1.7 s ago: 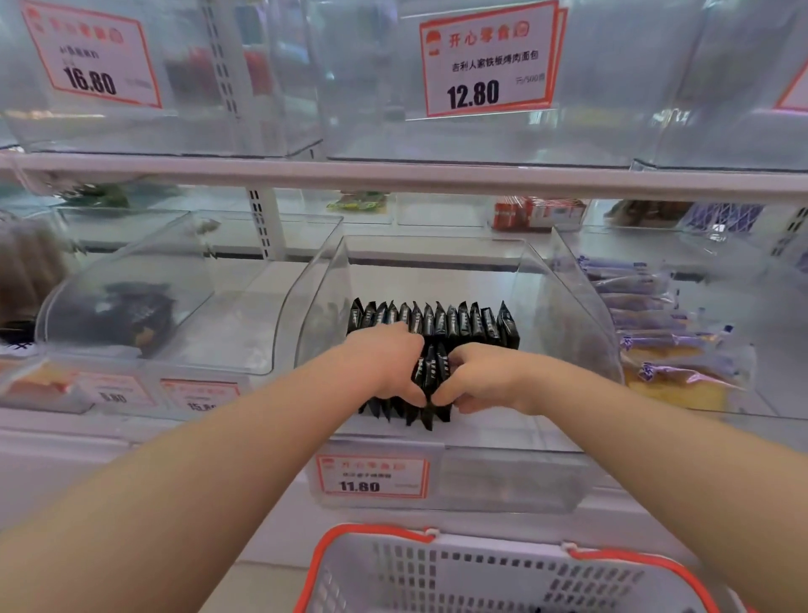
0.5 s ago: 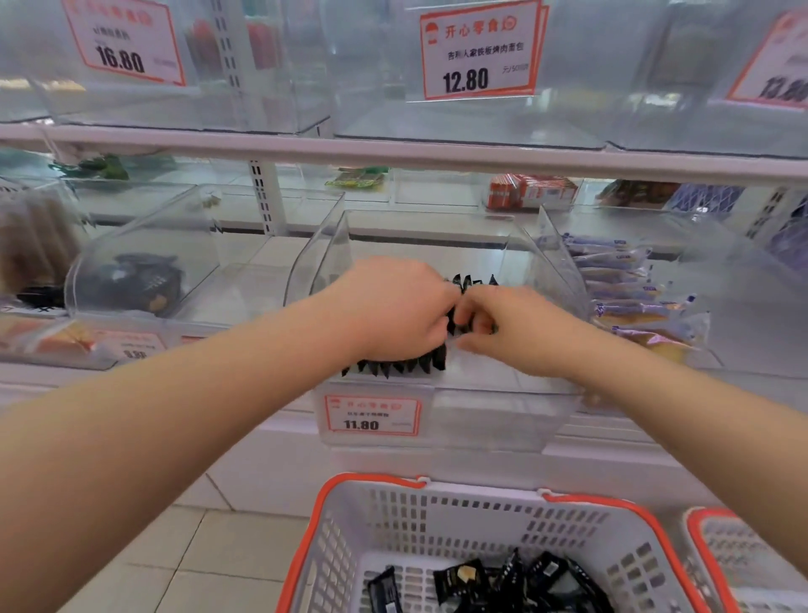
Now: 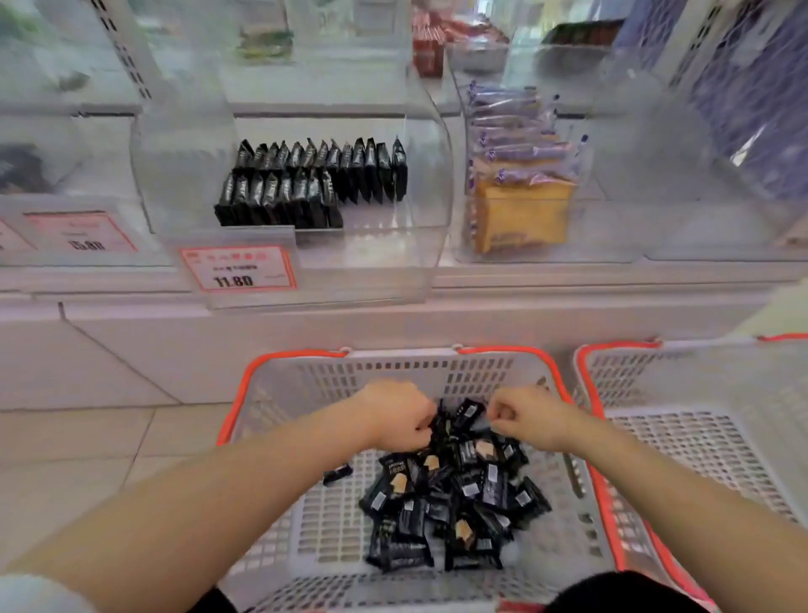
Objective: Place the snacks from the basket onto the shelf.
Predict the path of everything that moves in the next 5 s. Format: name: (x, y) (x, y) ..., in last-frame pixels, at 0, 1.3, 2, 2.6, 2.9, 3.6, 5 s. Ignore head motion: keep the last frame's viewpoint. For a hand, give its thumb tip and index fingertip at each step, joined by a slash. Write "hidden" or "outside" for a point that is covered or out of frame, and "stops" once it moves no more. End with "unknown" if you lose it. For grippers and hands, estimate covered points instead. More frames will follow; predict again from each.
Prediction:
black dry cake packet: hidden (403, 476) (418, 484) (405, 494) (414, 484) (406, 447) (275, 193)
black dry cake packet: hidden (491, 467) (423, 476) (408, 488) (417, 475) (410, 444) (279, 196)
black dry cake packets: (477, 451) (477, 451) (477, 451) (477, 451) (477, 451) (471, 441) (360, 153)
left hand: (428, 422)/(416, 421) (411, 481)/(397, 492) (421, 476)/(418, 479) (403, 486)/(405, 480) (416, 473)/(418, 472) (404, 448)/(408, 427) (275, 167)/(296, 133)
right hand: (487, 421)/(488, 419) (488, 467)/(493, 460) (426, 485)/(443, 506) (423, 480)/(426, 480) (434, 475)/(429, 476) (467, 443)/(467, 436) (344, 154)/(371, 172)

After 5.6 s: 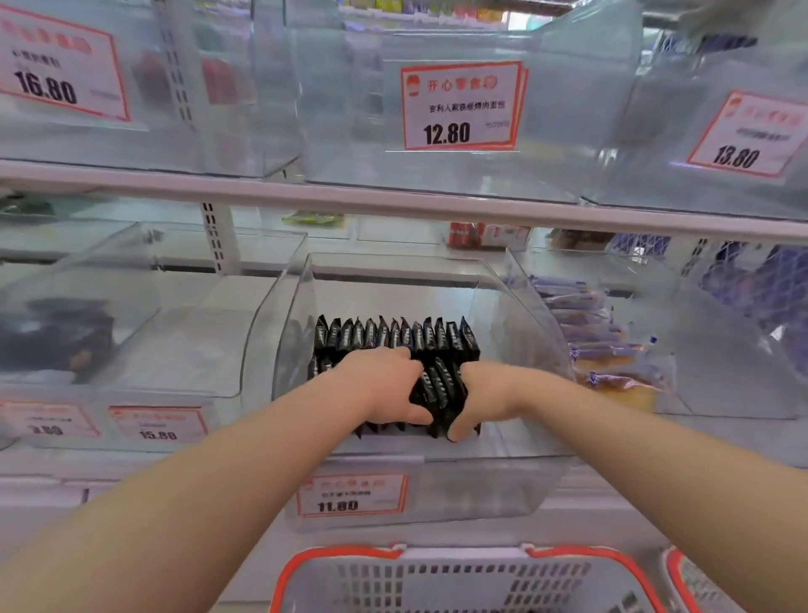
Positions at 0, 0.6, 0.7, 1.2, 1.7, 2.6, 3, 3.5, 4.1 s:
left hand: (433, 413)/(414, 371) (449, 399)/(417, 365) (445, 390)/(415, 363) (423, 404)/(415, 370) (507, 611)/(495, 580) outside outside outside outside
right hand: (446, 438)/(464, 415) (446, 421)/(461, 386) (452, 392)/(463, 369) (451, 406)/(455, 371) outside outside outside outside outside

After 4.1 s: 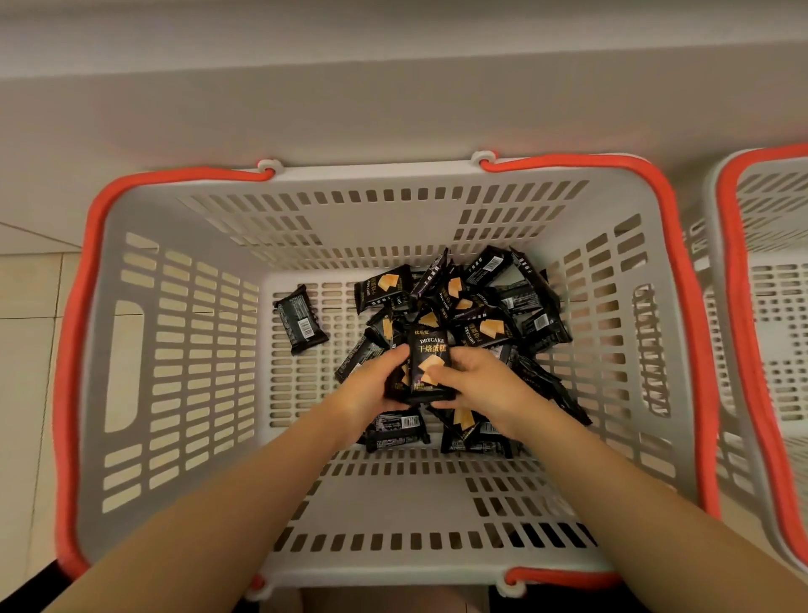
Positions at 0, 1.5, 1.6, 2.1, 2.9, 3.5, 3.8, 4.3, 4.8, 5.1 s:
black dry cake packet: (407, 372) hidden hidden hidden hidden outside outside outside outside outside
black dry cake packets: (431, 364) outside hidden hidden outside outside outside outside hidden hidden

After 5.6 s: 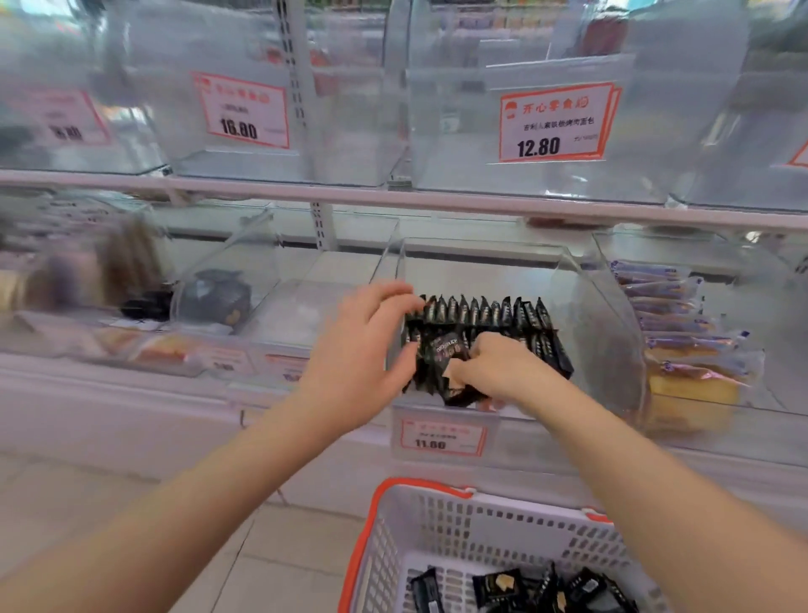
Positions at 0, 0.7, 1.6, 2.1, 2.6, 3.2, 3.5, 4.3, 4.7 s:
black dry cake packets: (452, 367) hidden (435, 401) stops
left hand: (413, 339)/(416, 308) (400, 419)/(384, 360) outside outside outside outside outside outside outside
right hand: (451, 369)/(468, 380) (389, 391)/(386, 405) outside outside outside outside outside outside outside

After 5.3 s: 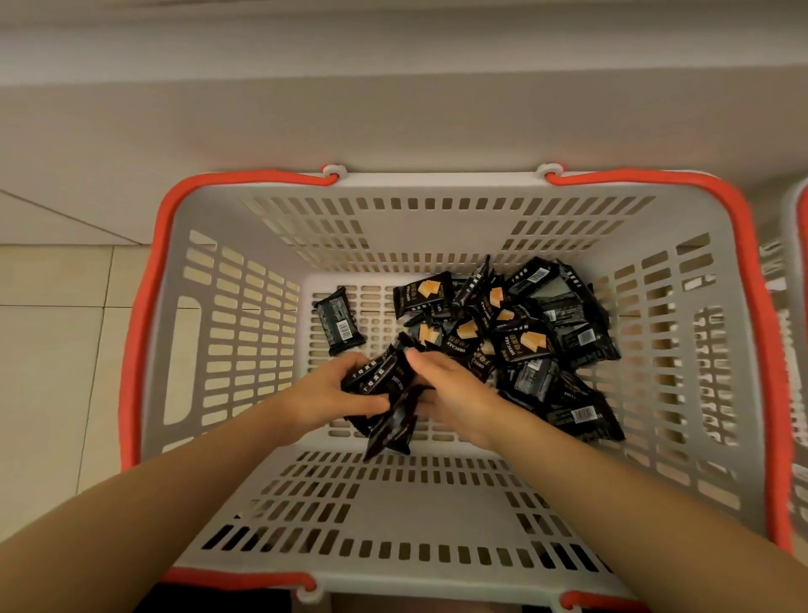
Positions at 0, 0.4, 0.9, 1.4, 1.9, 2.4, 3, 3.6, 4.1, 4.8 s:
bunch of black dry cake packets: (375, 383) (348, 402) (357, 425) (394, 440) (390, 433) (389, 387) (361, 291) hidden hidden hidden
black dry cake packets: (398, 417) (394, 428) (394, 428) (432, 419) (466, 407) (472, 385) (510, 445) hidden hidden hidden
left hand: (388, 401)/(385, 372) (344, 412)/(342, 381) (353, 428)/(351, 394) (399, 468)/(396, 411) (390, 458)/(389, 408) (400, 389)/(400, 380) (373, 244)/(419, 300) unknown
right hand: (403, 350)/(396, 364) (407, 403)/(401, 385) (417, 412)/(396, 396) (427, 427)/(436, 405) (462, 417)/(449, 406) (476, 393)/(456, 376) (462, 353)/(465, 316) unknown

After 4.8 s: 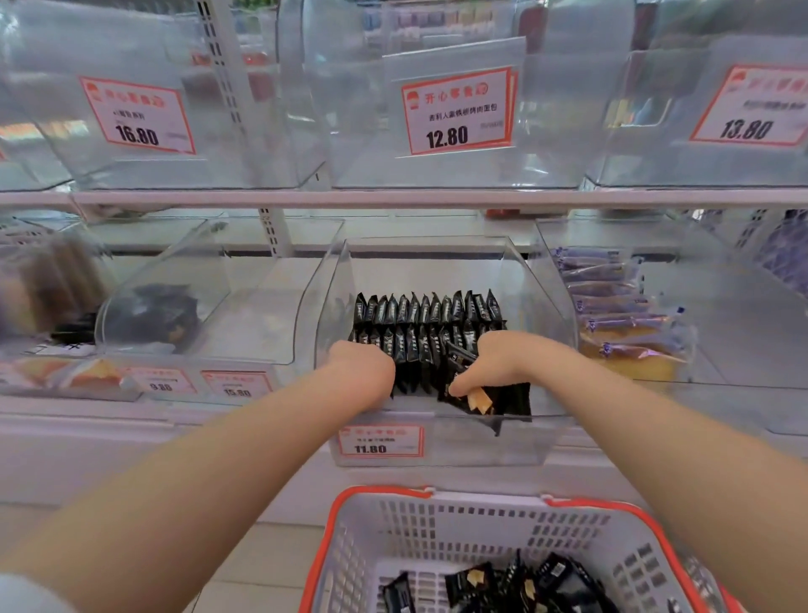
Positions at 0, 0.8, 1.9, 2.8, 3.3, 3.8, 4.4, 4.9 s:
bunch of black dry cake packets: (386, 389) (367, 397) (379, 395) (382, 394) (367, 375) (352, 356) hidden hidden
black dry cake packets: (477, 386) (448, 407) (406, 387) (406, 389) (392, 373) (379, 359) hidden hidden
left hand: (364, 376)/(365, 383) (390, 389)/(377, 376) (359, 403)/(386, 372) (365, 392)/(364, 371) (431, 433)/(430, 412) outside outside outside
right hand: (449, 389)/(482, 397) (410, 404)/(459, 408) (390, 406)/(428, 408) (412, 406)/(411, 391) (474, 433)/(469, 434) outside outside/(548, 611) outside

